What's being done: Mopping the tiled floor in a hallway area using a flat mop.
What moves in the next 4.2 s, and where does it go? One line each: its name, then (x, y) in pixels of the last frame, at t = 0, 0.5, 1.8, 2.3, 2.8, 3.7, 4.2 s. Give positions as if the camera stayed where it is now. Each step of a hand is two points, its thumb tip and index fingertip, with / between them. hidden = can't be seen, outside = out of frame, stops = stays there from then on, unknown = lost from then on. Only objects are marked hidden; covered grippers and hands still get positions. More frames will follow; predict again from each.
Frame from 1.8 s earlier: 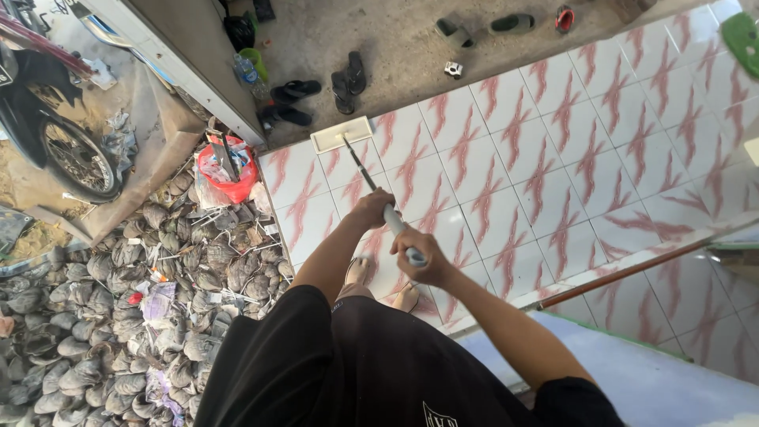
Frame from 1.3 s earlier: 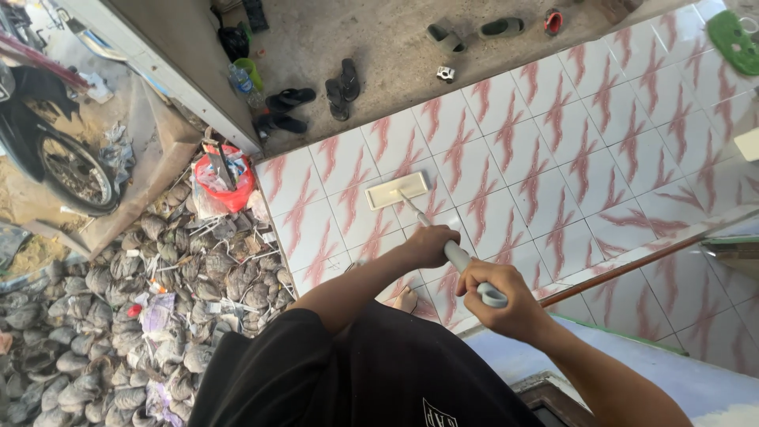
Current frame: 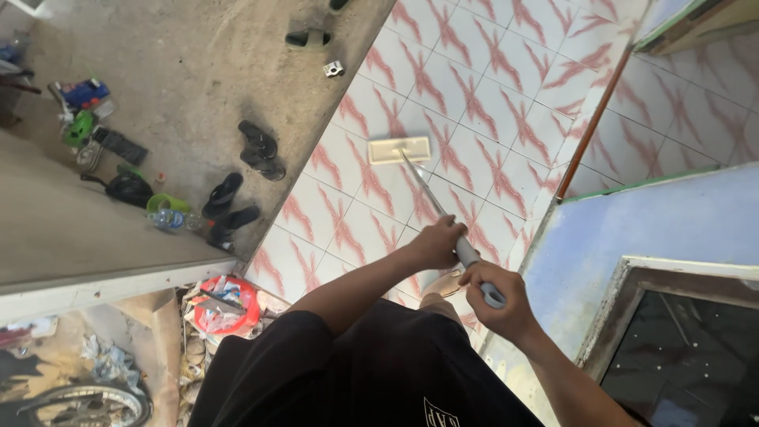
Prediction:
flat mop with metal pole and cream head: (436, 205) (467, 153) outside outside outside outside outside
left hand: (460, 255)/(465, 231) (472, 202)/(477, 188) outside outside outside outside outside
right hand: (473, 287)/(477, 291) (473, 216)/(476, 218) outside outside outside outside outside

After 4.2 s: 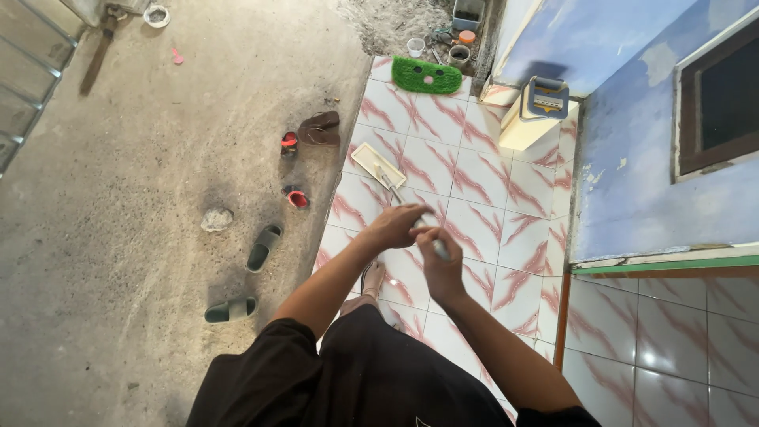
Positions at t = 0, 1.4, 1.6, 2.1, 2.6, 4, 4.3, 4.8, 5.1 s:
flat mop with metal pole and cream head: (400, 199) (378, 55) (378, 30) (375, 21) (368, 33) (347, 183) (340, 134) (329, 112) (337, 97)
left hand: (423, 236)/(430, 220) (391, 100)/(387, 92) (389, 74)/(390, 68) (384, 69)/(387, 62) (390, 64)/(380, 63) (372, 216)/(365, 210) (358, 167)/(358, 162) (351, 146)/(348, 145) (354, 136)/(355, 128)
right hand: (421, 237)/(420, 245) (375, 94)/(376, 87) (377, 61)/(377, 57) (372, 50)/(373, 47) (364, 68)/(366, 65) (344, 243)/(348, 235) (332, 183)/(334, 177) (318, 159)/(318, 150) (326, 144)/(328, 139)

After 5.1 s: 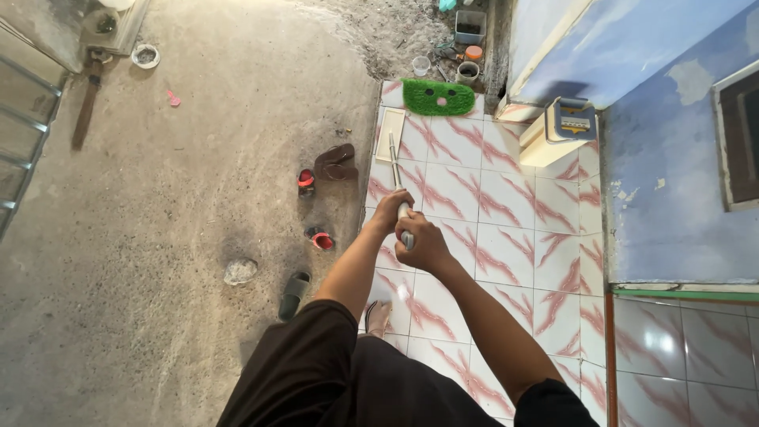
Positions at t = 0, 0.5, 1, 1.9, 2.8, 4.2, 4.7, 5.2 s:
flat mop with metal pole and cream head: (397, 181) (399, 320) (404, 392) (378, 387) outside outside outside outside
left hand: (411, 212)/(411, 204) (421, 341)/(413, 333) (426, 404)/(420, 396) (396, 401)/(393, 392) outside outside outside outside
right hand: (401, 243)/(402, 237) (412, 415)/(413, 405) outside outside outside outside outside outside

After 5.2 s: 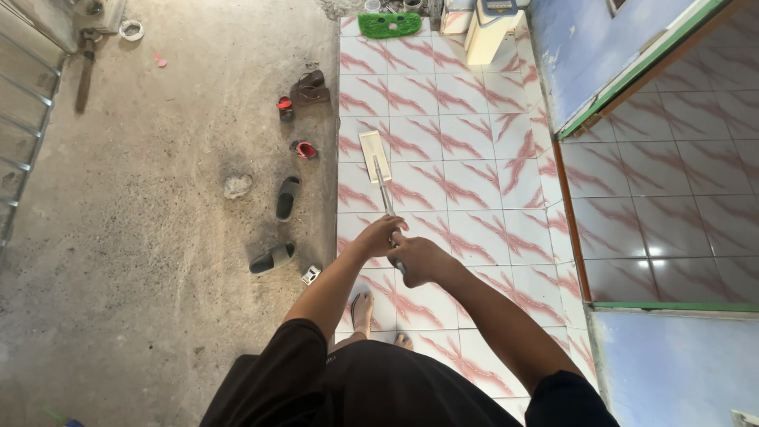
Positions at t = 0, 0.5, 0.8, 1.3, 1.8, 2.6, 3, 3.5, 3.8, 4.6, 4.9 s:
flat mop with metal pole and cream head: (388, 209) (412, 204) (403, 142) (401, 53) outside outside outside outside outside outside outside
left hand: (400, 243)/(405, 228) (437, 225)/(422, 220) (426, 165)/(413, 162) (406, 80)/(411, 81) (418, 22)/(422, 22) outside outside outside outside outside outside
right hand: (410, 274)/(399, 266) (399, 248)/(419, 258) (395, 177)/(407, 187) (398, 81)/(407, 87) (415, 17)/(423, 20) outside outside outside outside outside (529, 5)/(538, 3)

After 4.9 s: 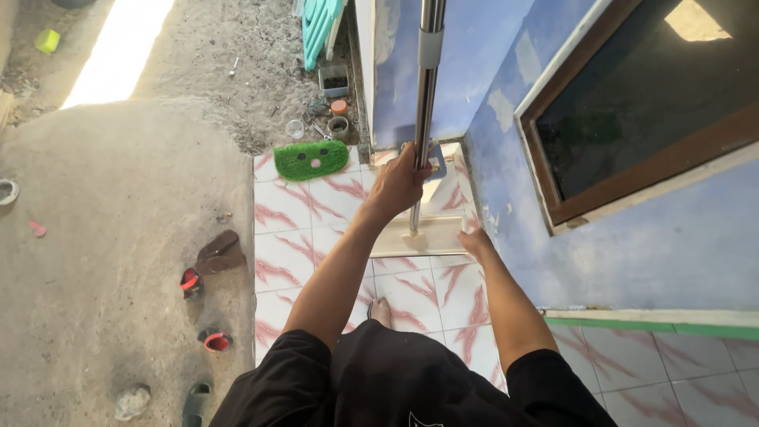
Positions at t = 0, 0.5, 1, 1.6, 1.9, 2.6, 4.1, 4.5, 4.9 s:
flat mop with metal pole and cream head: (425, 119) (444, 80) (467, 67) (482, 44) (468, 37) (466, 32) outside (455, 20) outside
left hand: (425, 169)/(421, 154) (439, 123)/(431, 112) (452, 112)/(448, 97) (470, 81)/(469, 58) (460, 70)/(457, 59) (466, 31)/outside outside (462, 13)/(461, 11) outside
right hand: (456, 233)/(468, 221) (437, 188)/(443, 184) (454, 109)/(458, 94) (472, 50)/(482, 41) (458, 38)/(466, 29) (456, 51)/(455, 40) outside (449, 42)/(445, 37) outside

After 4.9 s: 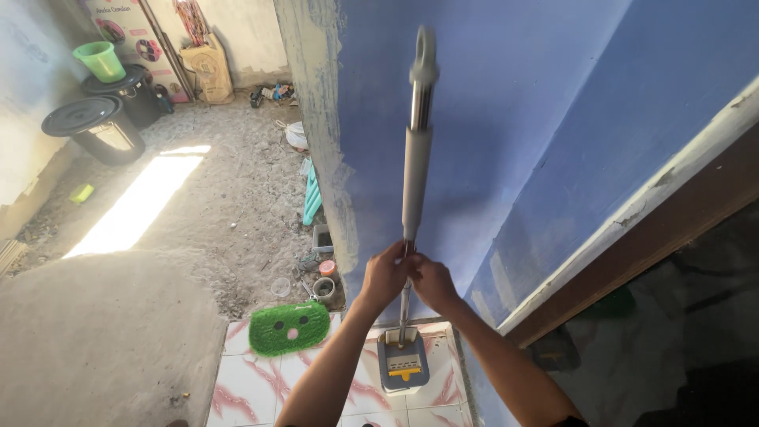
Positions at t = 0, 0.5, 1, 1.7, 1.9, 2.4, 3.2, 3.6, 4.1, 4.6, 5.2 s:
flat mop with metal pole and cream head: (409, 247) (412, 260) (412, 266) (412, 255) (406, 281) (410, 248) (411, 242) (416, 254) (411, 286) (414, 308) (414, 297)
left hand: (413, 257)/(411, 249) (416, 269)/(414, 262) (416, 272)/(414, 271) (416, 262)/(413, 256) (411, 287)/(408, 282) (415, 256)/(411, 244) (410, 301)/(404, 290) (416, 286)/(414, 272) (411, 311)/(410, 297) (410, 332)/(408, 318) (420, 319)/(412, 303)
right hand: (409, 267)/(408, 263) (412, 278)/(411, 272) (411, 282)/(409, 269) (410, 273)/(408, 265) (407, 294)/(402, 282) (409, 267)/(407, 257) (403, 256)/(407, 241) (420, 304)/(422, 279) (409, 322)/(406, 307) (407, 340)/(405, 324) (426, 322)/(429, 270)

